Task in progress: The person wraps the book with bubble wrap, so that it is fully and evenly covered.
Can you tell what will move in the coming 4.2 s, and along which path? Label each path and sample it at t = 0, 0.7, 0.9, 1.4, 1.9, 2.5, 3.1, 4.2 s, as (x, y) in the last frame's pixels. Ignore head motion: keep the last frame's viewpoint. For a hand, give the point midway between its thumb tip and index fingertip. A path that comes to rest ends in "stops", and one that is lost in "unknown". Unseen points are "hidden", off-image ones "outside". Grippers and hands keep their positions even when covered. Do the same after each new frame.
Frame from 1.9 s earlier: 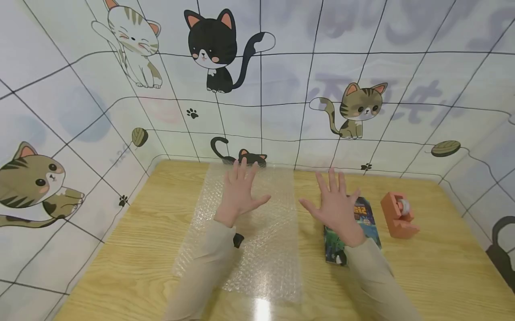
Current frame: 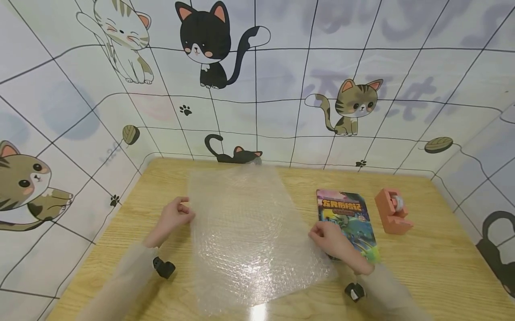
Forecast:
clear bubble wrap sheet: (248, 230) (250, 230) (250, 229) (258, 225) stops
left hand: (195, 207) (195, 227) (196, 229) (193, 229) (243, 200) (298, 191) (326, 196) unknown
right hand: (313, 235) (316, 214) (316, 211) (330, 207) (359, 228) (373, 239) (374, 241) (376, 243)

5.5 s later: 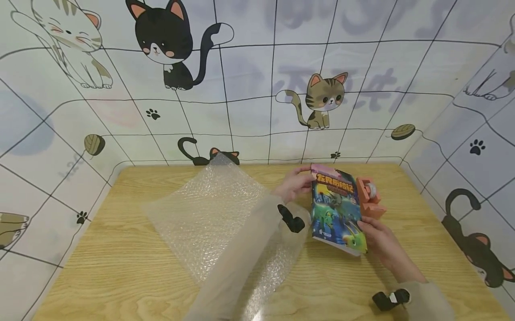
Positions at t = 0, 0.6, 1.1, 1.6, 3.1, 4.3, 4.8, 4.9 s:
colorful paperback book: (336, 209) (329, 204) (293, 196) (257, 197) (231, 226) stops
left hand: (318, 172) (307, 167) (270, 162) (234, 169) (209, 203) (214, 228) stops
right hand: (361, 219) (358, 215) (323, 205) (289, 205) (258, 229) (256, 254) (244, 307) (243, 311)

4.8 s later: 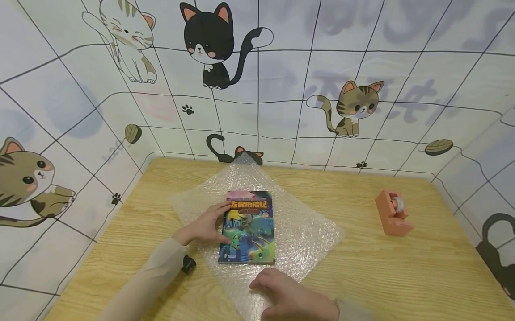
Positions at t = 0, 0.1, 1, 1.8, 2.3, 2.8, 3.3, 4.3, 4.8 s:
clear bubble wrap sheet: (253, 232) (253, 232) (251, 224) (250, 221) (249, 223) stops
right hand: (259, 304) (257, 308) (254, 253) (256, 232) (257, 223) (263, 188) (267, 178) (263, 184) (263, 200)

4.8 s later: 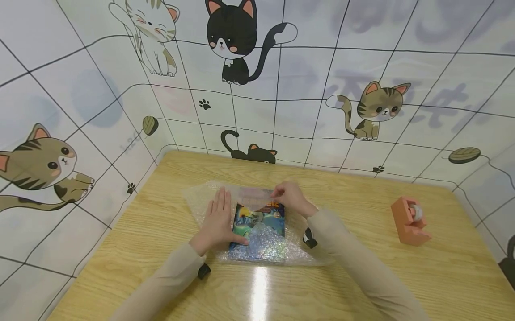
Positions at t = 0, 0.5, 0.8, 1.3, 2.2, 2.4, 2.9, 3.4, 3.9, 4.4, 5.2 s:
left hand: (242, 217) (252, 221) stops
right hand: (275, 199) (275, 204) (275, 205) (295, 202) (343, 232) (342, 227) (308, 207) (267, 208) (256, 216) (253, 226) (264, 228)

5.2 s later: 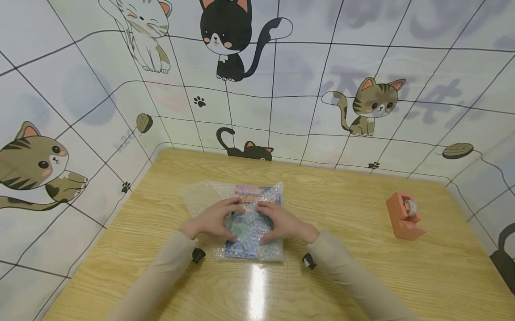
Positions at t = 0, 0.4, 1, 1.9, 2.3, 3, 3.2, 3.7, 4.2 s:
left hand: (243, 225) (207, 200) (196, 201) (253, 197) (259, 203) (260, 203) (259, 205) (260, 220) (259, 224)

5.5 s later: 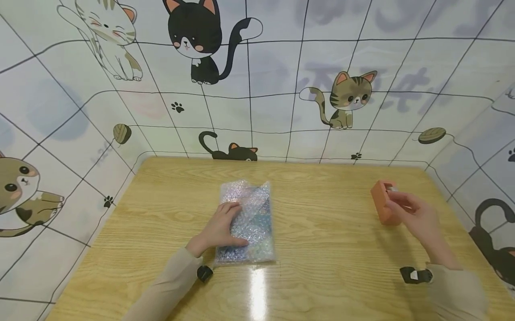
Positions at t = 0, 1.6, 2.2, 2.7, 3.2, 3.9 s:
right hand: (392, 198) (404, 194) (396, 186) (398, 187) (401, 191) (408, 196)

